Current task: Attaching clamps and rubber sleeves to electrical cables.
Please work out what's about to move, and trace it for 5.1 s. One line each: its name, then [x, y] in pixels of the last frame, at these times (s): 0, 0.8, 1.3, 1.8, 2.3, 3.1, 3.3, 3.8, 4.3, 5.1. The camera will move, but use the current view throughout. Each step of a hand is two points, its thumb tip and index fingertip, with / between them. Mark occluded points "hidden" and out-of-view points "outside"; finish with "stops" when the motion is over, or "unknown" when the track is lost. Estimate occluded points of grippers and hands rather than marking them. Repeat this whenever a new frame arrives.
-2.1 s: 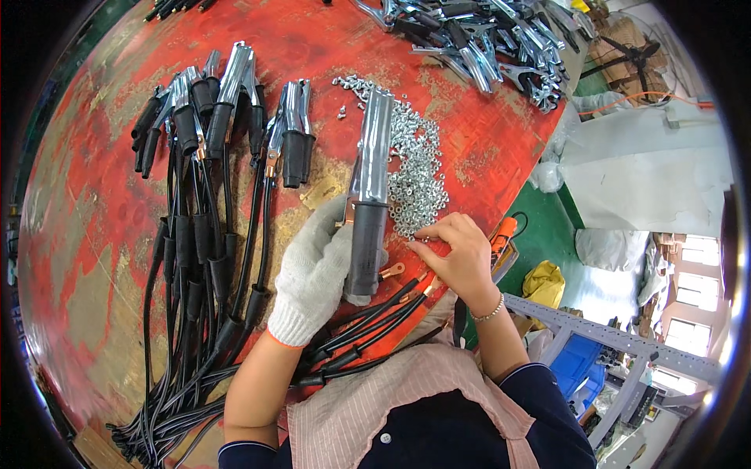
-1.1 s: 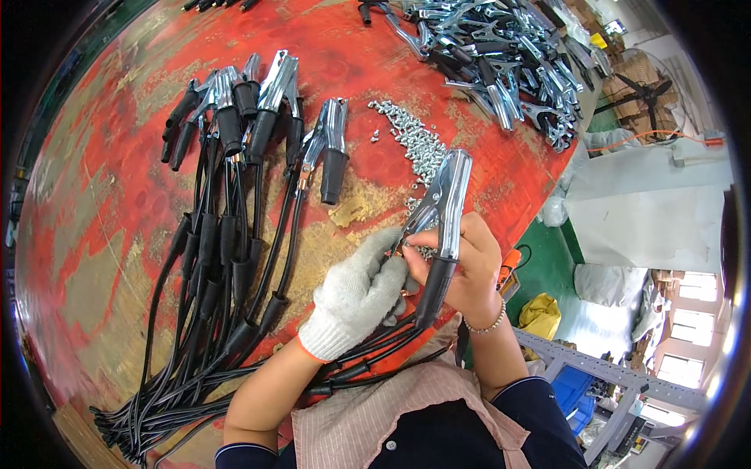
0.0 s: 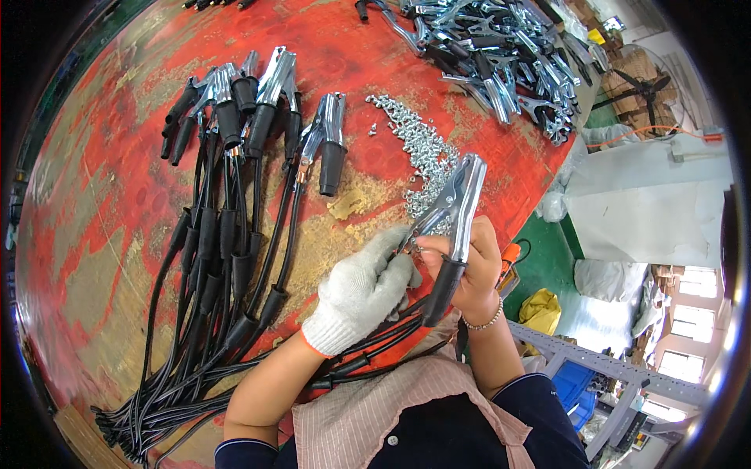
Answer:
silver clamp with black grip: [455, 232] [441, 227] [291, 157] [271, 160] stops
silver clamp with black grip: [492, 91] [492, 91] [492, 91] [510, 102] [523, 215] [492, 262] [475, 274] [473, 276] [465, 279] [439, 248]
black cable with copper lug and rubber sleeve: hidden [392, 249] [279, 206] [289, 230] [272, 265] stops
black cable with copper lug and rubber sleeve: hidden hidden [359, 298] [359, 298] [354, 270] [376, 280] [379, 281] [380, 282] [388, 279] [387, 261]
left hand: [400, 260]/[403, 233] [392, 258]/[395, 228] [289, 210]/[280, 183] [304, 237]/[282, 226] [370, 276]/[363, 275] [389, 287]/[381, 291] [396, 291]/[383, 290] [397, 289]/[383, 288] [398, 284]/[398, 268] [387, 268]/[389, 255]
right hand: [415, 257]/[419, 239] [417, 265]/[423, 248] [473, 168]/[482, 144] [520, 95]/[525, 89] [534, 234]/[508, 208] [514, 268]/[484, 232] [484, 276]/[468, 243] [478, 289]/[464, 247] [486, 287]/[460, 247] [418, 185]/[422, 180]

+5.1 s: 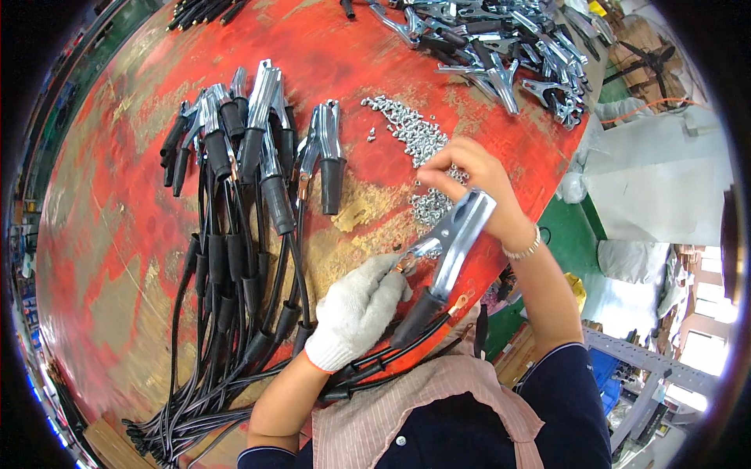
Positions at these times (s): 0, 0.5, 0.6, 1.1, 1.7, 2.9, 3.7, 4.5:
silver clamp with black grip: [448, 256] [453, 280] [450, 270] [439, 289] [469, 289] [428, 243] [437, 249] [419, 238]
black cable with copper lug and rubber sleeve: [397, 270] hidden hidden hidden [395, 286] [391, 266] [395, 269] hidden
left hand: [395, 278]/[399, 263] [398, 289]/[400, 268] [390, 282]/[394, 266] [389, 291]/[396, 280] [404, 297]/[406, 260] [392, 274]/[395, 244] [399, 277]/[400, 246] [388, 271]/[390, 246]
right hand: [424, 189]/[429, 182] [410, 262]/[398, 259] [407, 253]/[395, 253] [416, 266]/[400, 263] [443, 270]/[427, 271] [439, 262]/[445, 254] [409, 264]/[416, 254] [398, 269]/[407, 257]

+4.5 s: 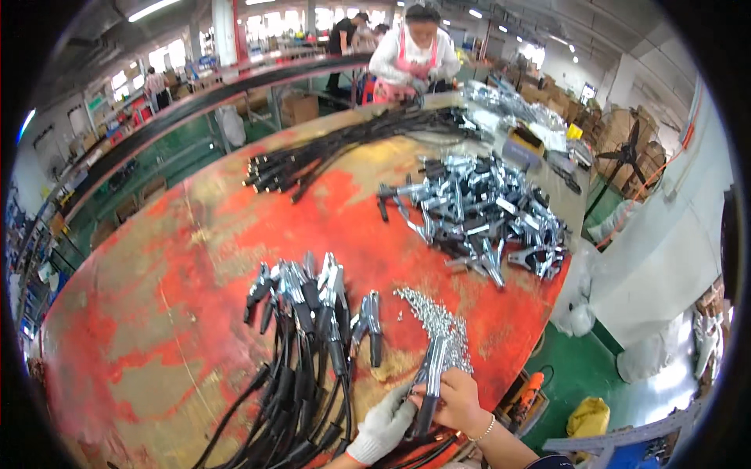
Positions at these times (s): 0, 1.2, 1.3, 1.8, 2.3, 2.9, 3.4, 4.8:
silver clamp with black grip: [431, 381] [441, 372] [443, 376] [415, 371] [365, 331] stops
silver clamp with black grip: [490, 263] [490, 263] [490, 263] [490, 263] [496, 263] [506, 375] [486, 389] [473, 405]
black cable with copper lug and rubber sleeve: hidden [410, 390] [412, 394] [393, 390] [338, 370] [349, 395] stops
black cable with copper lug and rubber sleeve: hidden hidden hidden hidden [417, 442] [416, 431] [411, 425] [416, 419]
left hand: [410, 407]/[412, 391] [412, 399]/[414, 380] [412, 401]/[414, 383] [391, 398]/[387, 378] [353, 388]/[349, 359] [401, 438]/[407, 423] [405, 431]/[402, 423] [426, 422]/[415, 425]
right hand: [417, 403]/[423, 394] [428, 395]/[426, 384] [425, 398]/[424, 386] [442, 381]/[445, 371] [502, 271]/[509, 256] [523, 377]/[509, 365] [505, 392]/[488, 381] [479, 405]/[473, 390]

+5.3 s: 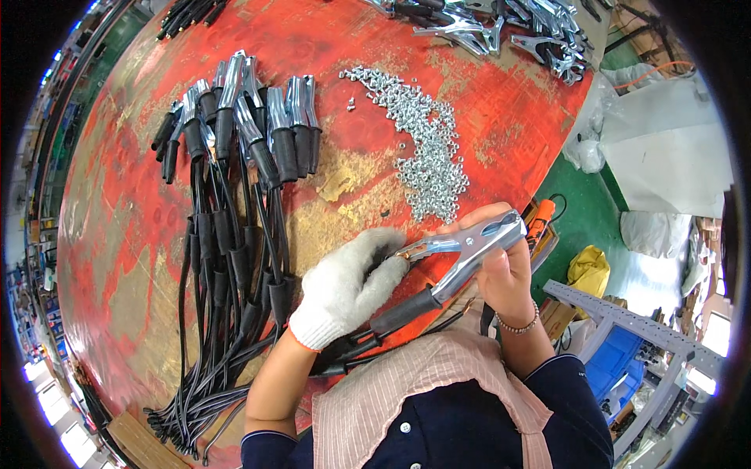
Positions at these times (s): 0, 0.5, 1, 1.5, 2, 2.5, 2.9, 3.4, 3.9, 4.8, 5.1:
silver clamp with black grip: [466, 256] [434, 226] [444, 233] [454, 257] [463, 266] [322, 195] [351, 200] [411, 214] [415, 211] [418, 214] [412, 208]
black cable with copper lug and rubber sleeve: [392, 259] [395, 246] [396, 252] [401, 260] [400, 264] [392, 256] [386, 250] [378, 242] stops
left hand: [400, 264]/[397, 252] [392, 254]/[400, 242] [392, 261]/[399, 245] [403, 270]/[411, 253] [396, 269]/[405, 235] [346, 226]/[353, 205] [359, 230]/[368, 210] [380, 246]/[383, 217] stops
right hand: [488, 250]/[464, 218] [412, 163]/[406, 154] [403, 175]/[405, 167] [430, 241]/[423, 237] [433, 248]/[419, 249] [434, 231]/[435, 224] [425, 229]/[432, 220] [411, 237]/[410, 223] [393, 238]/[389, 223] [394, 239]/[394, 220] [399, 250]/[393, 228]

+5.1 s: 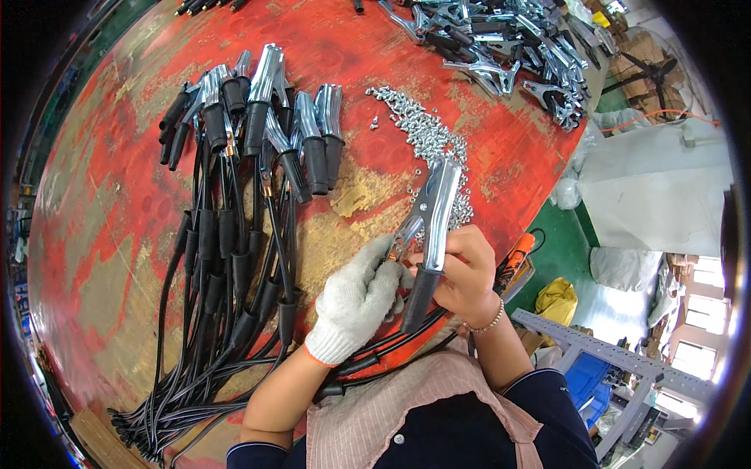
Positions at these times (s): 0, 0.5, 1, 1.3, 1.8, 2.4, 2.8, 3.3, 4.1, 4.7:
silver clamp with black grip: [431, 234] [429, 239] [262, 191] [217, 176] [272, 163] stops
silver clamp with black grip: [483, 72] [483, 72] [483, 72] [469, 71] [514, 67] [515, 238] [489, 254] [484, 279] [456, 250] [453, 245]
black cable with copper lug and rubber sleeve: [388, 258] [384, 263] [305, 226] [259, 205] [306, 246] stops
black cable with copper lug and rubber sleeve: [395, 305] [395, 305] [395, 305] [395, 305] [420, 282] [381, 250] [393, 272] [399, 278] [405, 264] [402, 264]
left hand: [389, 268]/[390, 239] [386, 268]/[387, 240] [294, 227]/[264, 188] [254, 231]/[224, 237] [421, 294]/[409, 281] [396, 259]/[394, 265] [403, 277]/[397, 281] [415, 286]/[400, 289] [412, 271]/[416, 261] [408, 271]/[412, 261]
right hand: [407, 272]/[409, 252] [407, 281]/[402, 252] [468, 153]/[472, 126] [470, 75]/[463, 60] [517, 89]/[516, 77] [536, 266]/[526, 224] [512, 256]/[501, 224] [515, 276]/[493, 238] [465, 165]/[453, 146] [418, 156]/[422, 147]

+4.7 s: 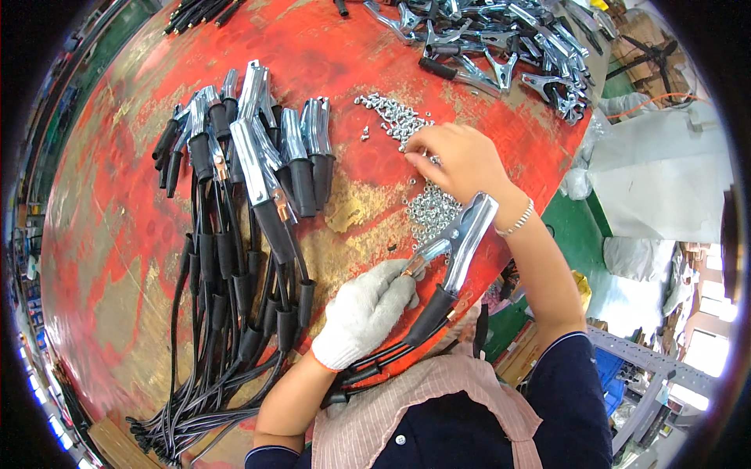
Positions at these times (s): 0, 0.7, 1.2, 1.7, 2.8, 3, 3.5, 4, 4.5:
silver clamp with black grip: [453, 256] [485, 289] [375, 231] [383, 234] [434, 246] [432, 246] [438, 248] [441, 250] [176, 181]
black cable with copper lug and rubber sleeve: [402, 276] [423, 296] hidden hidden [392, 274] [390, 272] [394, 275] [397, 277] [190, 234]
left hand: [407, 284]/[413, 272] [427, 306]/[430, 290] [386, 271]/[388, 245] [386, 267]/[387, 243] [402, 283]/[396, 249] [400, 284]/[395, 248] [401, 285]/[396, 251] [400, 287]/[396, 252] [197, 232]/[176, 218]
right hand: [415, 165]/[419, 154] [448, 264]/[443, 280] [447, 263]/[445, 255] [428, 266]/[429, 257] [407, 275]/[413, 259] [406, 274]/[412, 258] [416, 282]/[418, 265] [421, 289]/[421, 265] [481, 94]/[478, 72]

